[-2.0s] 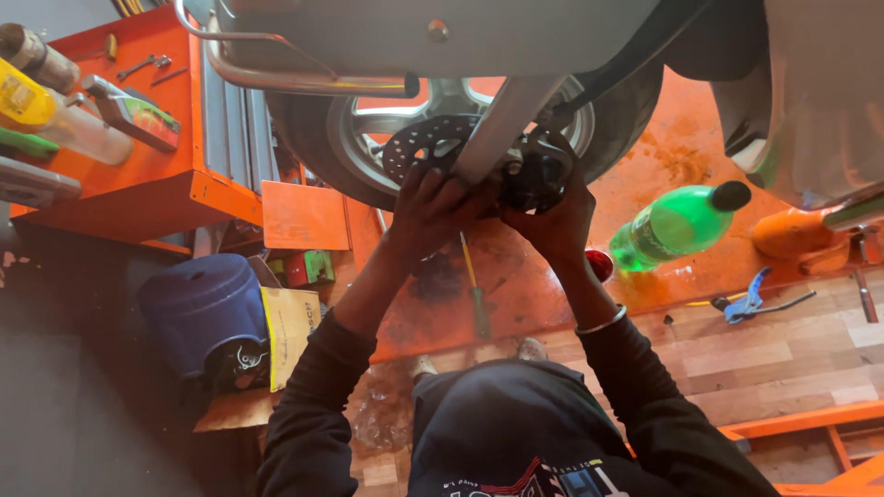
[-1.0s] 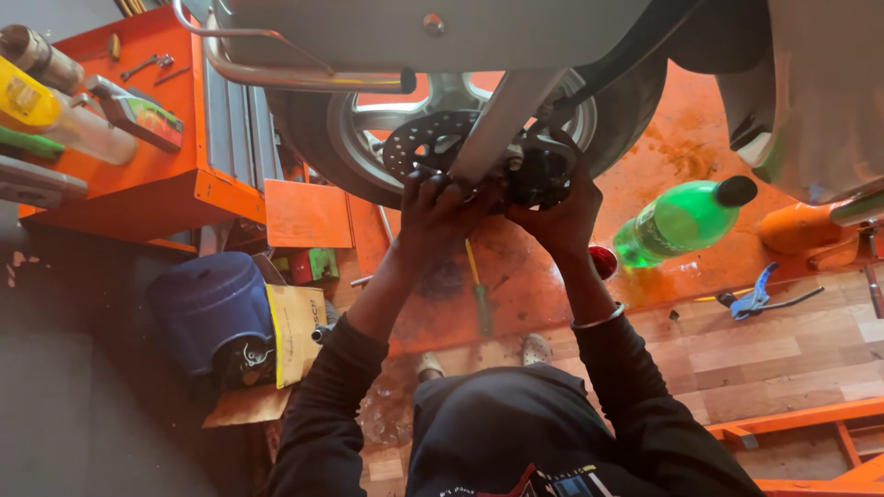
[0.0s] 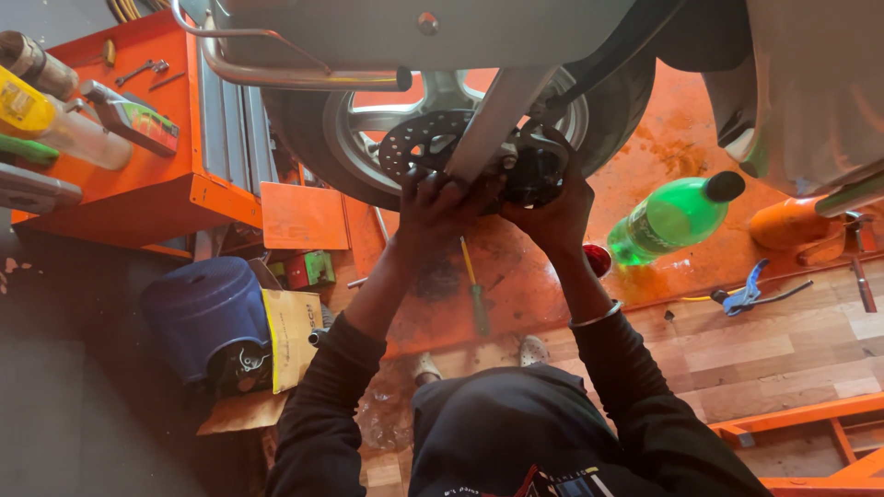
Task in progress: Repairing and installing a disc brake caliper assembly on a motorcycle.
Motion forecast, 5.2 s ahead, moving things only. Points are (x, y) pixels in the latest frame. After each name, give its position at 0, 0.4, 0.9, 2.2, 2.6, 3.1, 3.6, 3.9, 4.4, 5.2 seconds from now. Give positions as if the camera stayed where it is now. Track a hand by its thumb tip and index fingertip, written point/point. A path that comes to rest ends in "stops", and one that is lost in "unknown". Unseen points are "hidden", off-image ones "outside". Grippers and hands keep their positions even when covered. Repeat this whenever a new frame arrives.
silver T-handle socket wrench: (384, 231) (384, 231) (384, 231) (341, 338) (423, 399) (490, 382) (507, 330) (505, 373) (503, 332) (506, 391)
black brake caliper: (535, 168) (536, 168) (543, 165) (556, 151) stops
left hand: (487, 201)/(499, 177) (491, 200)/(498, 175) (481, 200)/(498, 178) (352, 231)/(364, 210) (482, 263)/(491, 220) (515, 206)/(510, 165) (563, 328)/(572, 326) (555, 319)/(551, 319) (555, 301)/(555, 304) (562, 219)/(568, 202)
right hand: (499, 193)/(547, 130) (496, 196)/(547, 129) (496, 193)/(546, 128) (378, 396)/(394, 348) outside/(476, 449) outside/(527, 463) (558, 474)/(560, 450) (603, 487)/(608, 479) outside/(466, 480) outside/(500, 474)

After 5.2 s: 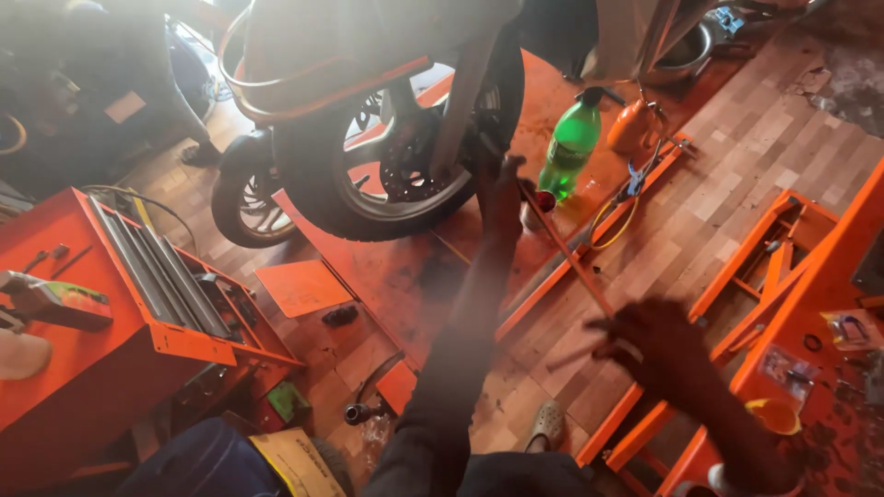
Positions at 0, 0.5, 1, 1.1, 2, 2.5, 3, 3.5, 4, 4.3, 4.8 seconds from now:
silver T-handle socket wrench: (559, 242) (584, 216) (567, 212) (572, 215) (546, 238) (562, 236) (581, 203) (578, 200) (566, 204) (560, 214) (583, 200)
left hand: (509, 160)/(505, 151) (510, 148)/(508, 140) (599, 220)/(611, 219) (604, 225)/(603, 228) (560, 233)/(570, 234) (531, 185)/(537, 182) (493, 134)/(483, 121) (591, 313)/(613, 320) (608, 281)/(597, 294) (598, 307)/(588, 319) (637, 267)/(620, 285)
right hand: (600, 350)/(589, 325) (661, 293)/(646, 242) (667, 303)/(642, 302) (683, 309)/(679, 261) (629, 281)/(612, 272) (621, 334)/(598, 274) (659, 275)/(633, 214) (616, 284)/(651, 260) (615, 295)/(626, 277) (624, 314)/(622, 304) (624, 279)/(649, 280)

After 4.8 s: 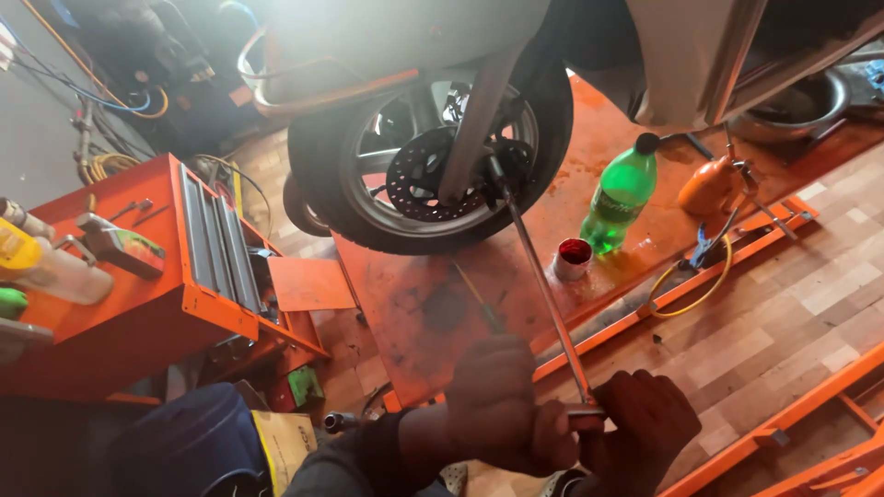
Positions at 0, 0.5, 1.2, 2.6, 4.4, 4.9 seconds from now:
silver T-handle socket wrench: (547, 297) (555, 288) (528, 314) (532, 298) (557, 297) (538, 314)
left hand: (551, 401)/(528, 414) (525, 260)/(524, 248) (482, 211)/(487, 199) (580, 414)/(539, 426) (483, 429)/(519, 433) outside
right hand: (578, 395)/(607, 407) (599, 410)/(589, 366) (581, 428)/(547, 395) (560, 418)/(576, 430) (586, 414)/(616, 396) (565, 419)/(591, 409)

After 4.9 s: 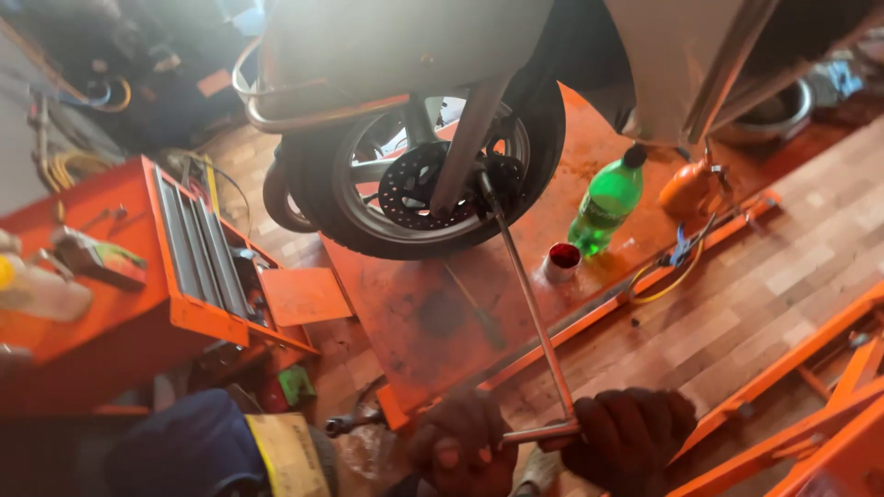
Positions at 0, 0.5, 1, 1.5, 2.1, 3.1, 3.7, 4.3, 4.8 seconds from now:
silver T-handle socket wrench: (535, 311) (513, 328) (512, 306) (497, 306) (394, 304) (416, 292) stops
black-handled T socket wrench: (732, 200) (732, 200) (732, 200) hidden hidden (735, 205) (834, 324) (573, 309) (554, 327)
left hand: outside (480, 214)/(484, 197) (454, 300)/(464, 289) (479, 383)/(507, 403) (329, 308)/(329, 298) (491, 300)/(482, 283) (555, 335)/(556, 326) (542, 281)/(572, 281) (529, 232)/(527, 213)
right hand: (565, 415)/(590, 404) (507, 439)/(537, 422) (534, 415)/(544, 418) (512, 446)/(531, 446) (402, 349)/(408, 344) (736, 227)/(741, 228) (781, 359)/(772, 357) (638, 444)/(629, 416) (582, 448)/(578, 378)

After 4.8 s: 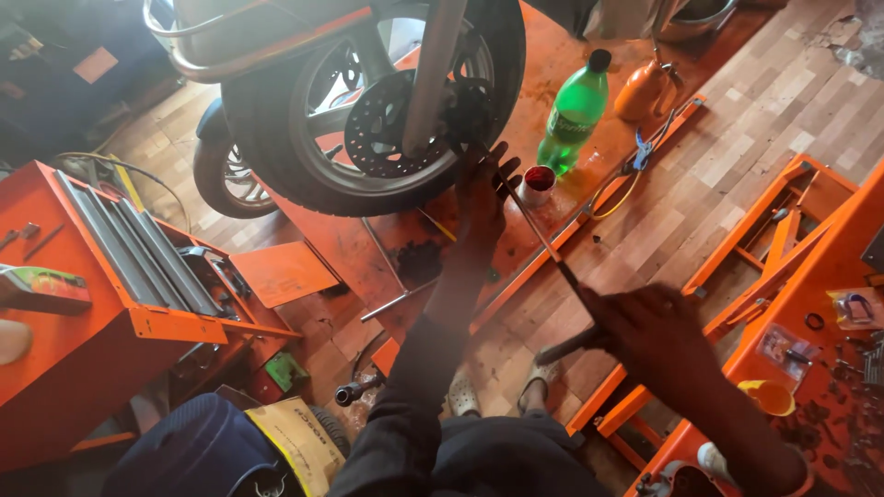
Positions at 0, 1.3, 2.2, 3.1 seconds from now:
black-handled T socket wrench: (546, 242) (568, 235) (559, 220) (564, 237)
left hand: (489, 158)/(480, 140) (567, 215)/(564, 202) (543, 193)/(549, 200) (501, 172)/(510, 165)
right hand: (601, 343)/(583, 282) (638, 355)/(642, 341) (592, 311)/(599, 306) (585, 329)/(588, 297)

